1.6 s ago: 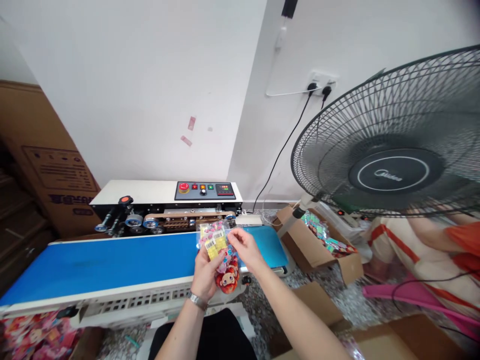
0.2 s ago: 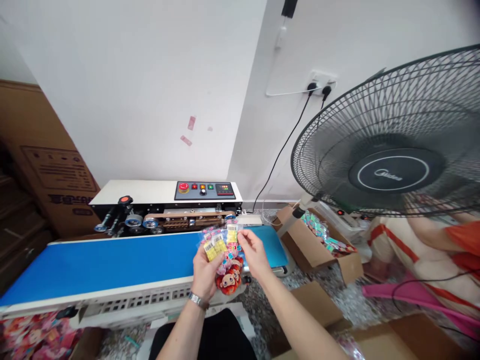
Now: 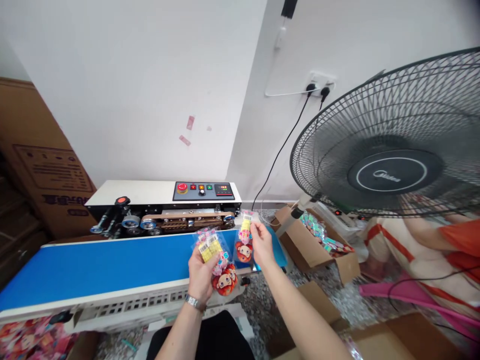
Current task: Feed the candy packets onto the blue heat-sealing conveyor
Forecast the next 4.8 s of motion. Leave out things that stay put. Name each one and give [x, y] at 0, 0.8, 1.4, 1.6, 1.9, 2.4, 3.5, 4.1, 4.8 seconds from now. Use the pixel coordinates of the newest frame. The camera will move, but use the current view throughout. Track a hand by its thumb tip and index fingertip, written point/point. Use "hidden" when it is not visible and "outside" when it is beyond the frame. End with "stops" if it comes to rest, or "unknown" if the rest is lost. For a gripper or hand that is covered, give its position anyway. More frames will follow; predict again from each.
yellow-label candy packet: [245, 239] [195, 244] [195, 244] [195, 244] [195, 244] hidden hidden hidden hidden
yellow-label candy packet: hidden [234, 248] [218, 232] [218, 232] [218, 232] [218, 232] hidden hidden hidden
yellow-label candy packet: hidden hidden hidden hidden [245, 243] [225, 237] [63, 263] hidden hidden
left hand: [222, 252]/[212, 243] [222, 250]/[214, 243] [220, 248]/[217, 240] [222, 250]/[219, 243] [220, 249]/[216, 244] [216, 245]/[216, 244] [213, 244]/[212, 241] [229, 261]/[229, 256] outside
right hand: [252, 224]/[248, 225] [236, 235]/[236, 238] [228, 236]/[227, 231] [223, 247]/[224, 247] [245, 232]/[245, 234] [230, 237]/[230, 227] unknown

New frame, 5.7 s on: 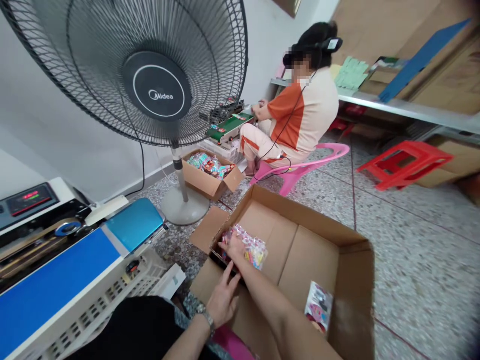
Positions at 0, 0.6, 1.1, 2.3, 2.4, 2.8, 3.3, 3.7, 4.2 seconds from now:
stack of pink candy packets: [236, 245] [238, 245] [252, 238] [134, 233] [136, 235] [100, 250] [76, 267] [52, 279] [40, 288]
left hand: [234, 299]/[243, 273] [235, 296]/[244, 273] [238, 285]/[246, 267] [138, 242]/[128, 232] [136, 242]/[127, 232] [102, 253]/[96, 240] [57, 277]/[52, 266] [29, 290]/[26, 280] [23, 295]/[14, 284]
right hand: [221, 243]/[233, 234] [237, 241]/[243, 236] [251, 231]/[260, 221] [124, 239]/[123, 209] [123, 235]/[123, 210] [82, 242]/[88, 211] [81, 243]/[89, 243] [73, 241]/[83, 243] [53, 249]/[62, 250]

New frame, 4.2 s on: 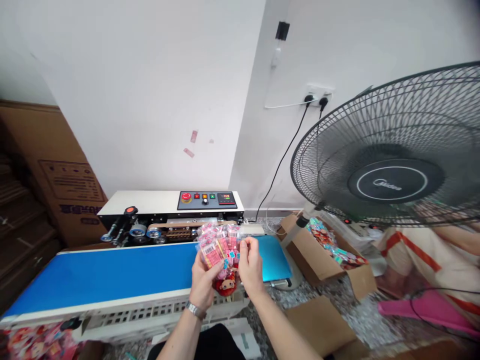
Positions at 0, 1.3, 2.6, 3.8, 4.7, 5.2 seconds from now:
stack of pink candy packets: [220, 259] [209, 256] [216, 261] [222, 254] [226, 253] [229, 252]
pink candy packet: hidden [252, 242] [138, 262] hidden hidden hidden
pink candy packet: hidden hidden hidden [241, 244] [252, 244] [266, 247]
left hand: [224, 261]/[214, 246] [214, 257]/[203, 245] [220, 261]/[210, 247] [228, 256]/[218, 245] unknown
right hand: [244, 242]/[241, 244] [255, 231]/[257, 234] [241, 235]/[241, 234] [241, 246]/[244, 240] [253, 252]/[254, 243] [263, 244]/[266, 235]

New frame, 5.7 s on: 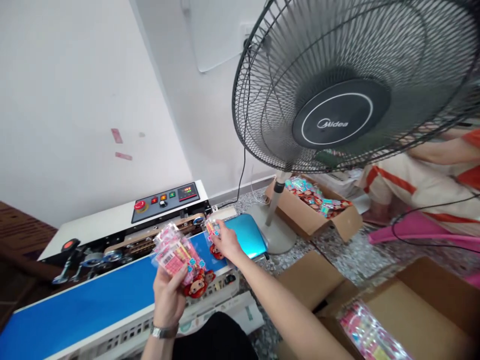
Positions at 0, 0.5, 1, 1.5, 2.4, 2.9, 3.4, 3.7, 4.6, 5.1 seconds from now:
stack of pink candy packets: [181, 262] [201, 264] [201, 262] [198, 264] [216, 265] [228, 265] [229, 268] [228, 269] [207, 264] [201, 265]
pink candy packet: [215, 237] [160, 264] [160, 264] [160, 264] hidden hidden hidden hidden hidden hidden
left hand: [188, 264]/[177, 252] [205, 268]/[194, 252] stops
right hand: [214, 237]/[215, 222] [211, 253]/[213, 254] [223, 247]/[224, 247] [215, 220]/[219, 213] [221, 251]/[219, 230] [233, 253]/[228, 246] [239, 254]/[239, 239] [238, 251]/[240, 254] [224, 231]/[222, 228] [216, 228]/[215, 218]

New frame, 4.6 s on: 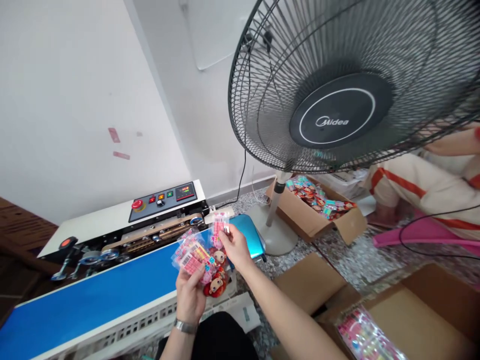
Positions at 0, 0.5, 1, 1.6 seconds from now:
stack of pink candy packets: [201, 265] [195, 266] [200, 266] [218, 278]
pink candy packet: [220, 238] [214, 238] [159, 262] [159, 262]
left hand: [205, 264]/[197, 254] [198, 265]/[191, 257] [204, 266]/[197, 254] [221, 279]/[217, 262]
right hand: [219, 231]/[217, 228] [212, 228]/[212, 218] [205, 246]/[204, 248] [221, 248]/[215, 238]

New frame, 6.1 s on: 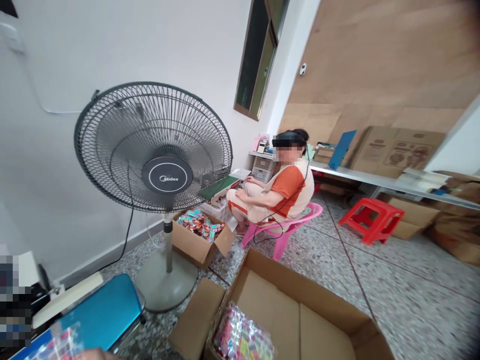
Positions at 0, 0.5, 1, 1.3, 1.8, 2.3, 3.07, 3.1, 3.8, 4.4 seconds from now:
pink candy packet: hidden hidden outside [50, 344] outside hidden hidden hidden hidden hidden
pink candy packet: hidden hidden hidden hidden hidden hidden hidden hidden [49, 349] outside

